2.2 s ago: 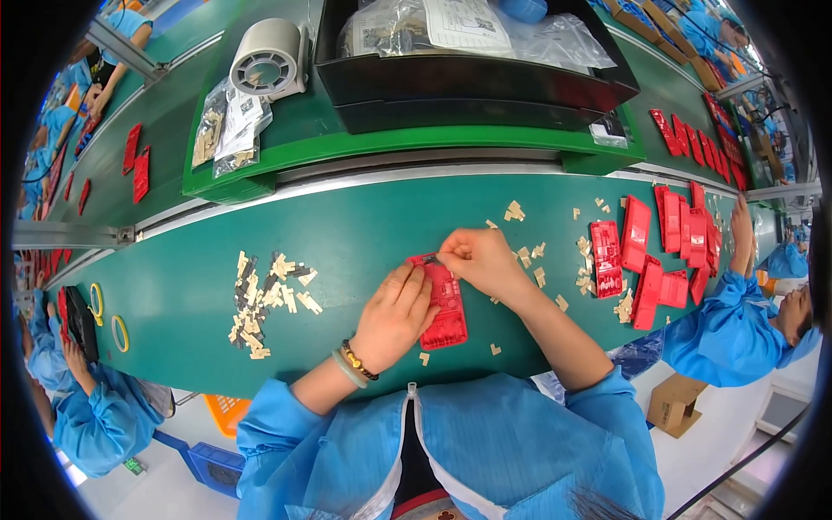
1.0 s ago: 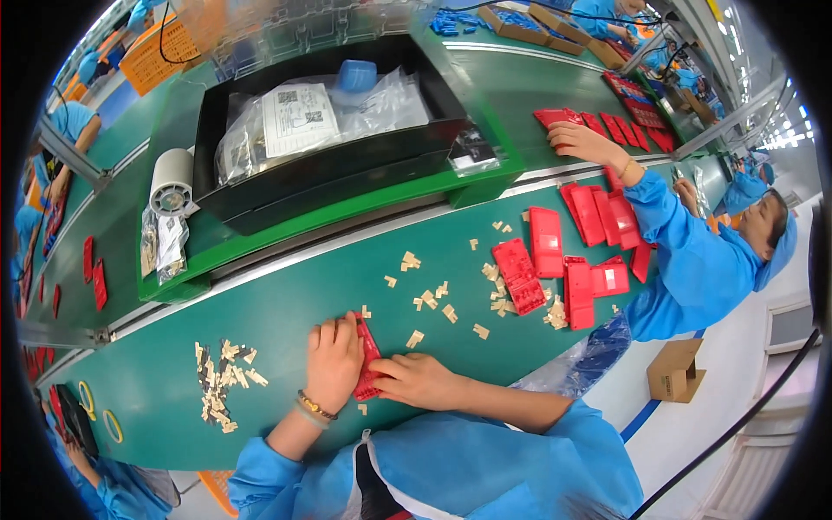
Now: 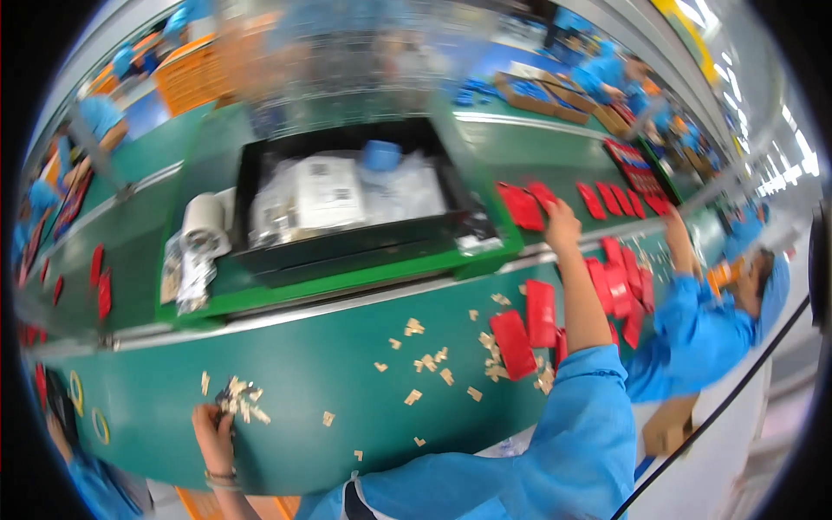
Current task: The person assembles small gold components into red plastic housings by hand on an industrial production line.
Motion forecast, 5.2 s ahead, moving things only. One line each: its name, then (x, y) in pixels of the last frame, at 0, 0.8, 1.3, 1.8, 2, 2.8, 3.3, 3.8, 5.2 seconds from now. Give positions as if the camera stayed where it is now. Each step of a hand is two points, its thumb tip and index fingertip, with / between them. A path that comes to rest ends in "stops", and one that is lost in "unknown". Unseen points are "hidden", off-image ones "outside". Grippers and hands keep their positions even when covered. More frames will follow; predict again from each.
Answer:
red plastic housing: (546, 200) (364, 402) (367, 419) (367, 419) (367, 419) (384, 405) stops
small gold and black component: hidden hidden (323, 388) (350, 400) (443, 371) hidden hidden (375, 404) hidden
left hand: (227, 417)/(216, 414) (291, 395)/(287, 391) (290, 405)/(286, 387) (345, 406)/(343, 396) (377, 441)/(381, 434) (360, 401)/(367, 390) (369, 390)/(362, 365) (358, 403)/(360, 393) (353, 395)/(350, 368)
right hand: (553, 218)/(551, 202) (381, 430)/(372, 402) (323, 383)/(320, 372) (356, 399)/(352, 395) (433, 365)/(430, 357) (414, 397)/(410, 382) (385, 388)/(381, 375) (381, 412)/(384, 394) (388, 367)/(394, 364)

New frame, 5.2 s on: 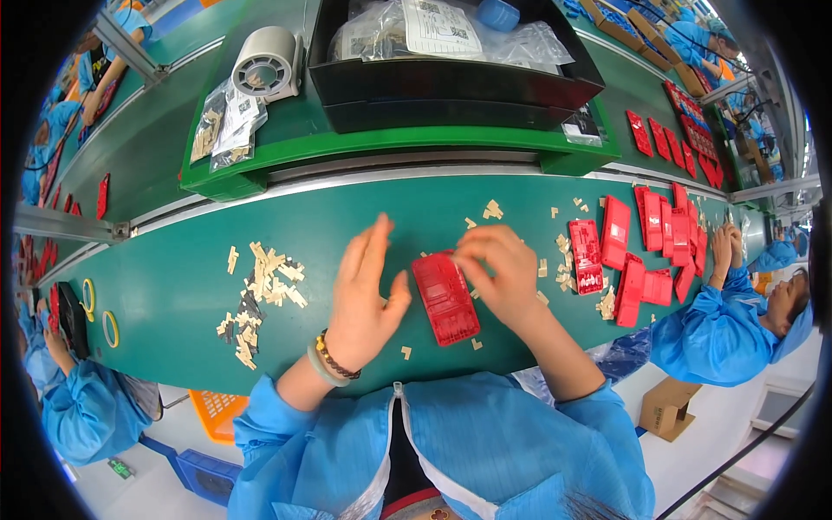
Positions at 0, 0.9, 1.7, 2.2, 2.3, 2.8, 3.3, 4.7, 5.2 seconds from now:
red plastic housing: (445, 299) (450, 303) (445, 302) (557, 242) (666, 177) hidden hidden hidden hidden
red plastic housing: hidden hidden hidden hidden hidden (622, 137) (429, 290) (424, 299) (424, 299)
small gold and black component: hidden hidden hidden hidden hidden hidden (268, 289) (468, 299) (448, 309)
left hand: (408, 286)/(410, 253) (438, 314)/(436, 288) (443, 286)/(442, 251) (287, 295)/(268, 256) (261, 298)/(238, 264) (268, 282)/(259, 278) (290, 268)/(289, 267) (433, 330)/(438, 313) (430, 317)/(436, 302)
right hand: (455, 255)/(464, 251) (454, 267)/(454, 253) (453, 347)/(452, 325) (542, 297)/(551, 296) (642, 210)/(644, 208) (623, 161)/(627, 146) (433, 350)/(422, 334) (469, 308)/(478, 296) (467, 326)/(475, 314)

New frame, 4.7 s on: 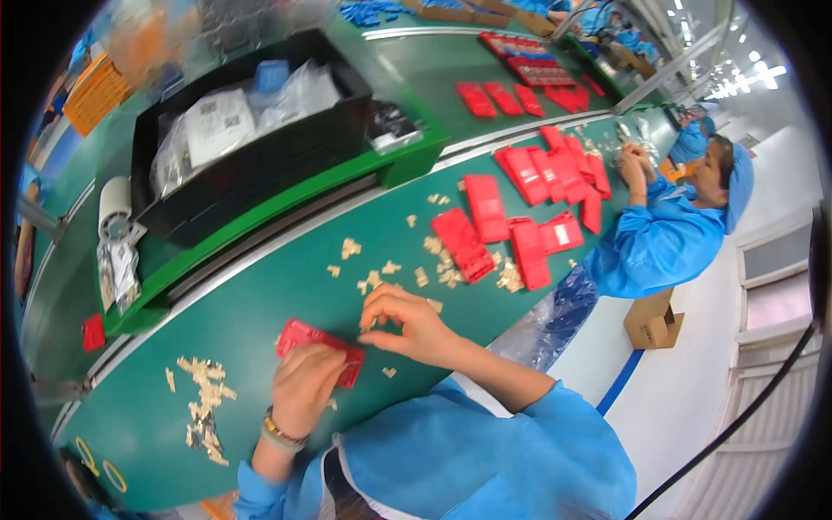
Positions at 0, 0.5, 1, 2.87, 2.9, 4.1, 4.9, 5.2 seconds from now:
red plastic housing: hidden hidden hidden hidden hidden (511, 166) (309, 364) (309, 364)
small gold and black component: (363, 334) (348, 350) (304, 320) hidden hidden hidden hidden hidden
small gold and black component: hidden hidden hidden hidden hidden (211, 388) (284, 343) (310, 354)
left hand: (344, 373)/(338, 357) (335, 364)/(330, 350) (306, 369)/(295, 348) (322, 373)/(308, 354) (320, 373)/(306, 355) (215, 385)/(206, 388) (278, 348)/(278, 346) (311, 363)/(313, 355)
right hand: (367, 342)/(370, 328) (376, 357)/(375, 345) (310, 325)/(311, 315) (335, 353)/(306, 332) (340, 362)/(309, 342) (502, 187)/(512, 177) (293, 348)/(280, 330) (317, 351)/(311, 342)

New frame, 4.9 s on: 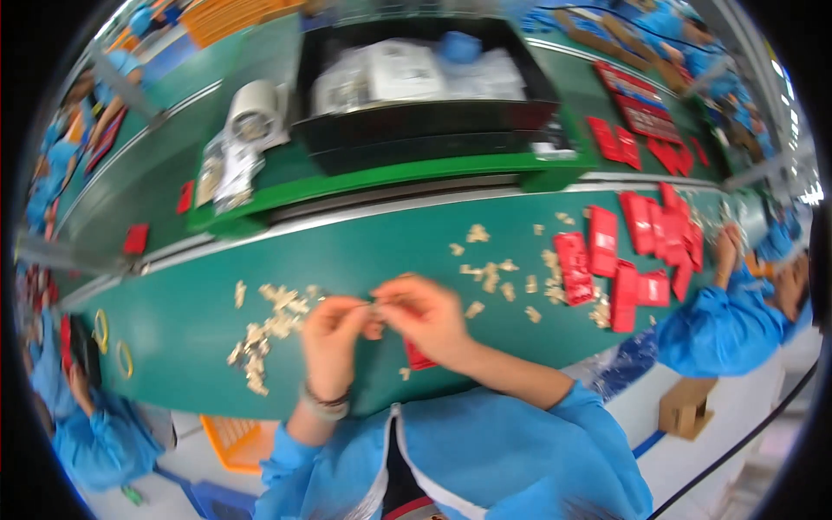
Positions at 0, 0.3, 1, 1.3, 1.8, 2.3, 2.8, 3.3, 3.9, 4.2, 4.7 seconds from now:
red plastic housing: (417, 343) (417, 343) (417, 343) (411, 325) (416, 327) (417, 328) (424, 326) (429, 330) hidden hidden hidden
red plastic housing: hidden hidden hidden hidden hidden hidden (581, 135) (575, 133) (620, 190) (418, 319) (396, 315)
small gold and black component: (373, 307) (398, 324) (428, 340) (422, 318) (413, 289) (407, 290) hidden hidden hidden hidden hidden
small gold and black component: hidden (323, 302) (323, 302) (323, 302) (323, 302) (323, 302) (323, 302) (323, 302) (323, 302) (322, 311) (389, 331)
left hand: (363, 309)/(364, 307) (395, 332)/(399, 325) (416, 353)/(422, 341) (401, 329)/(407, 315) (416, 337)/(413, 312) (417, 336)/(411, 314) (426, 326)/(422, 294) (422, 325)/(413, 286) (326, 208)/(324, 200) (321, 314)/(318, 303) (395, 341)/(395, 328)
right hand: (382, 314)/(375, 293) (406, 323)/(404, 313) (431, 354)/(442, 339) (465, 320)/(461, 303) (421, 289)/(425, 290) (414, 290)/(418, 283) (441, 303)/(439, 288) (588, 159)/(586, 145) (606, 218)/(614, 212) (436, 359)/(422, 349) (409, 319)/(403, 310)

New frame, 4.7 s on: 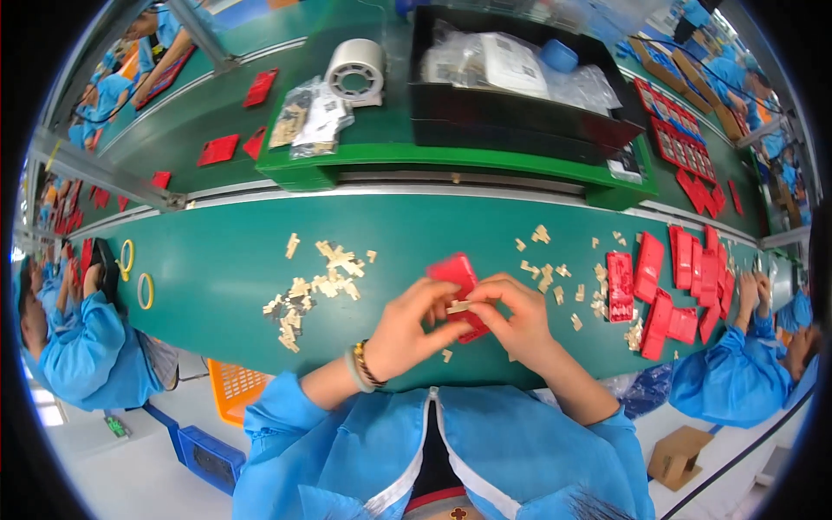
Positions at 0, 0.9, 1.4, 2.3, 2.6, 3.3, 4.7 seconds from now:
small gold and black component: (459, 307) (485, 327) (483, 330) (460, 259) (445, 264) (457, 263) hidden
left hand: (457, 319)/(460, 306) (473, 359)/(480, 354) (471, 339)/(474, 333) (434, 294)/(442, 268) (452, 317)/(450, 287) (447, 315)/(448, 288) (322, 285)/(300, 248)
right hand: (476, 300)/(474, 290) (489, 329)/(487, 327) (481, 346)/(492, 333) (469, 259)/(475, 255) (451, 260)/(458, 262) (459, 268)/(464, 259) (486, 178)/(492, 167)

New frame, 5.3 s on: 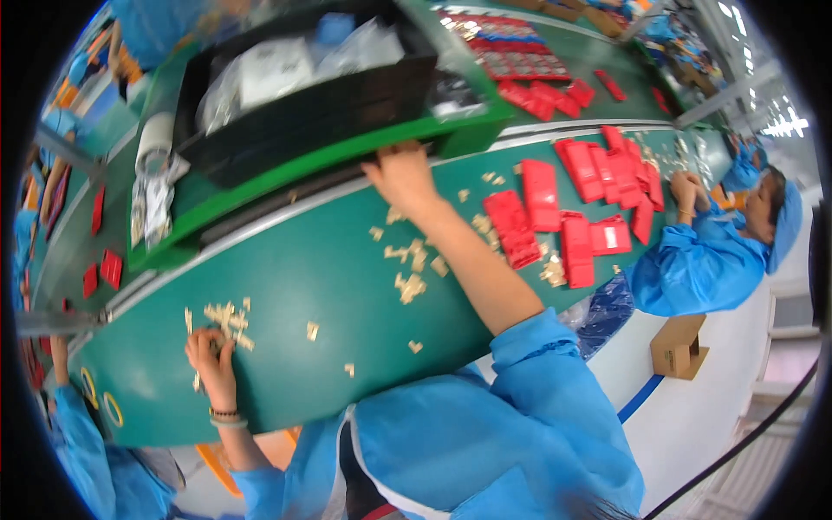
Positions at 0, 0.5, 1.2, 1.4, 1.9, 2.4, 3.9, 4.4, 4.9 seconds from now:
red plastic housing: (524, 100) (522, 106) (347, 322) (348, 323) (348, 323) (348, 323) (348, 323) (358, 321) (357, 323)
small gold and black component: hidden hidden (281, 318) (304, 305) (344, 320) (362, 333) hidden (341, 288) (340, 287)
left hand: (229, 345)/(218, 337) (204, 330)/(202, 317) (276, 321)/(274, 307) (297, 315)/(293, 305) (338, 347)/(337, 339) (349, 344)/(350, 331) (293, 298)/(290, 268) (363, 337)/(345, 312) (360, 332)/(345, 312)
right hand: (368, 170)/(379, 146) (542, 129)/(539, 118) (366, 352)/(351, 330) (318, 314)/(309, 293) (352, 326)/(348, 326) (371, 340)/(379, 324) (335, 294)/(325, 282) (343, 283)/(350, 282) (347, 286)/(349, 278)

